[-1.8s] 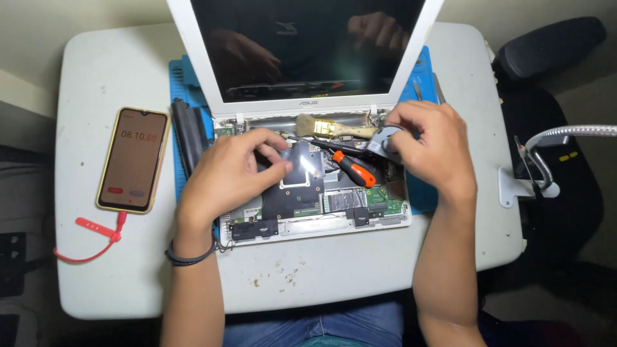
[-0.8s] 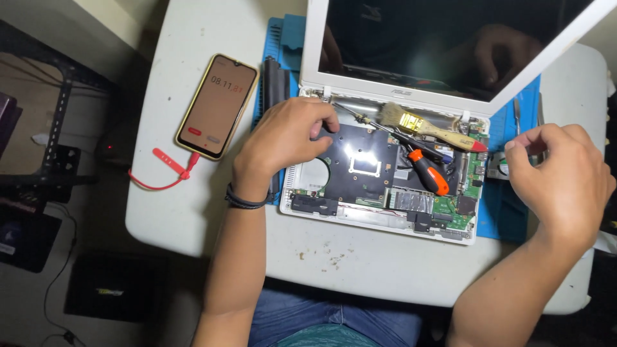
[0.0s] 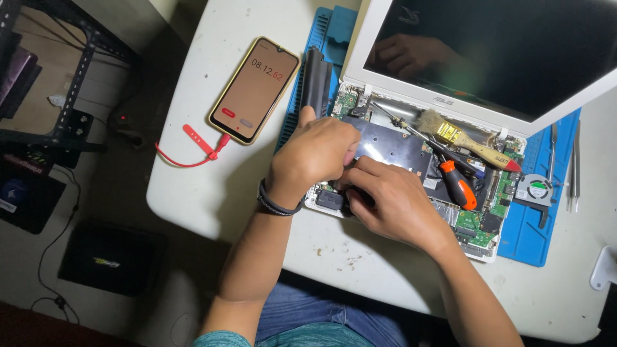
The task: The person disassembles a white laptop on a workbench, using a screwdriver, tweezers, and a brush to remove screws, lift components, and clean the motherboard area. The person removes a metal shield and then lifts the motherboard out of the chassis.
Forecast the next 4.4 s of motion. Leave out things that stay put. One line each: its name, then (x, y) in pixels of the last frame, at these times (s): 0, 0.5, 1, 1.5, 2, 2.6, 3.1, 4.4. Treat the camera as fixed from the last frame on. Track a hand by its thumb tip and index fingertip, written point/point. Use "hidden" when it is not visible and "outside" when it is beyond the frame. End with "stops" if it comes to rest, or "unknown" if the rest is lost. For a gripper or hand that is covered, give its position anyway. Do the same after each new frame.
wooden brush with red tip: (467, 143) (467, 143) (467, 143) (467, 143) (464, 138) (481, 148) (439, 151) (427, 132)
left hand: (332, 164)/(340, 171) (338, 160)/(341, 166) (344, 164)/(345, 165) (378, 153)/(387, 128) (383, 143)/(389, 129) (373, 127)/(386, 125) (370, 136)/(382, 130) (323, 103)/(342, 98)
right hand: (351, 195)/(345, 188) (353, 197)/(348, 197) (380, 192)/(377, 185) (456, 157)/(460, 155) (476, 160)/(490, 147) (493, 167)/(505, 145) (452, 139)/(456, 129) (449, 119)/(471, 117)

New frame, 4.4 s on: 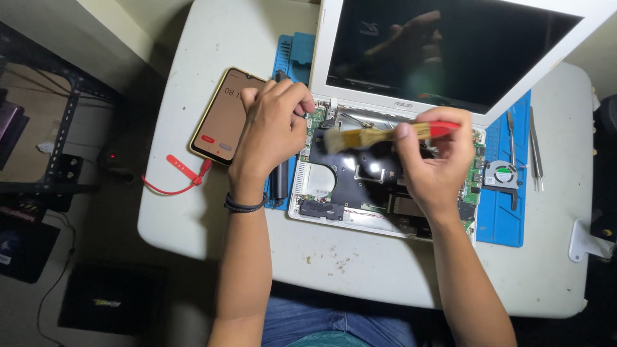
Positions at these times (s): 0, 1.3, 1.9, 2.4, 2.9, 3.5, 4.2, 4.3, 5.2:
wooden brush with red tip: (388, 135) (459, 159) (496, 141) (526, 133) (544, 139) (548, 153) (450, 126) (441, 127) (432, 128)
black metal shield plate: (364, 173) (364, 173) (370, 174) (377, 91) (412, 95) (430, 100) (412, 83) stops
left hand: (292, 120)/(308, 114) (358, 158)/(368, 138) (364, 138)/(368, 144) (341, 88)/(343, 88) (406, 81)/(415, 85) (426, 77)/(436, 81) (340, 101)/(363, 81) (321, 113)/(345, 95) (322, 116)/(333, 120)
right hand: (403, 121)/(422, 117) (473, 140)/(488, 134) (526, 129)/(547, 131) (569, 121)/(576, 133) (591, 131)/(597, 140) (599, 148)/(603, 152) (468, 122)/(490, 124) (458, 127)/(480, 128) (373, 162)/(381, 139)

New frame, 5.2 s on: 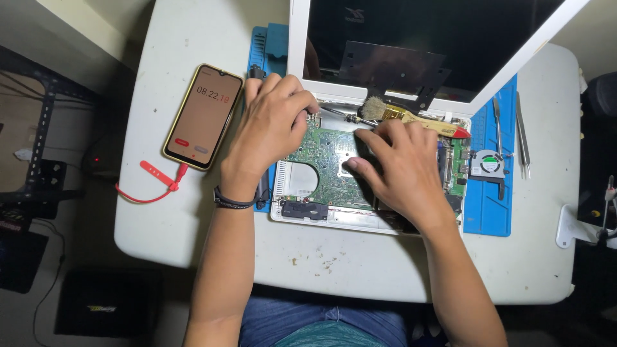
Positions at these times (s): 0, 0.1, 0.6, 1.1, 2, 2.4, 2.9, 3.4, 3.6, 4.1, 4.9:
green laptop motherboard: (333, 167) (333, 167) (332, 165) (333, 166) (338, 164) (331, 162) (339, 149) (343, 147) (341, 147) (340, 149) (343, 152)
left hand: (300, 112)/(311, 115) (302, 114)/(310, 117) (300, 110)/(311, 115) (305, 108)/(314, 111) (312, 104)/(314, 109) (309, 105)/(313, 103) (321, 126)/(319, 121) (323, 136)/(324, 130) (310, 143)/(327, 132) (279, 153)/(316, 105) (288, 153)/(310, 107)
right hand: (354, 158)/(362, 134) (342, 157)/(353, 131) (344, 145)/(361, 133) (343, 135)/(365, 134) (363, 130)/(361, 125) (348, 156)/(344, 132) (308, 197)/(305, 190) (309, 189)/(308, 195) (313, 194)/(310, 195) (313, 194)/(312, 195) (311, 194)/(308, 200)

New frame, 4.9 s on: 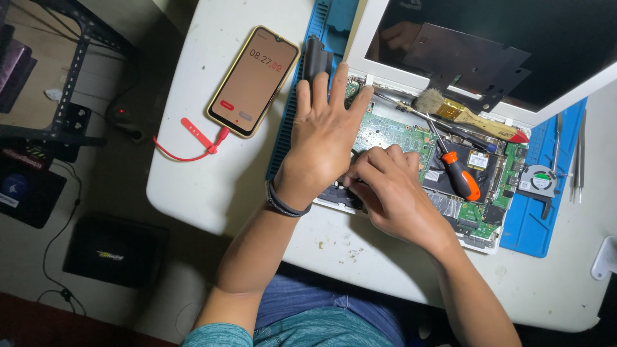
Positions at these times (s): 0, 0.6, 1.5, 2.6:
green laptop motherboard: (384, 143) (379, 141) (386, 164) (482, 152)
left hand: (333, 134)/(367, 89) (336, 136)/(369, 88) (343, 162)/(369, 79) (351, 161)/(372, 136)
right hand: (354, 181)/(349, 185) (353, 184)/(356, 185) (379, 214)/(401, 138) (458, 218)/(513, 160)

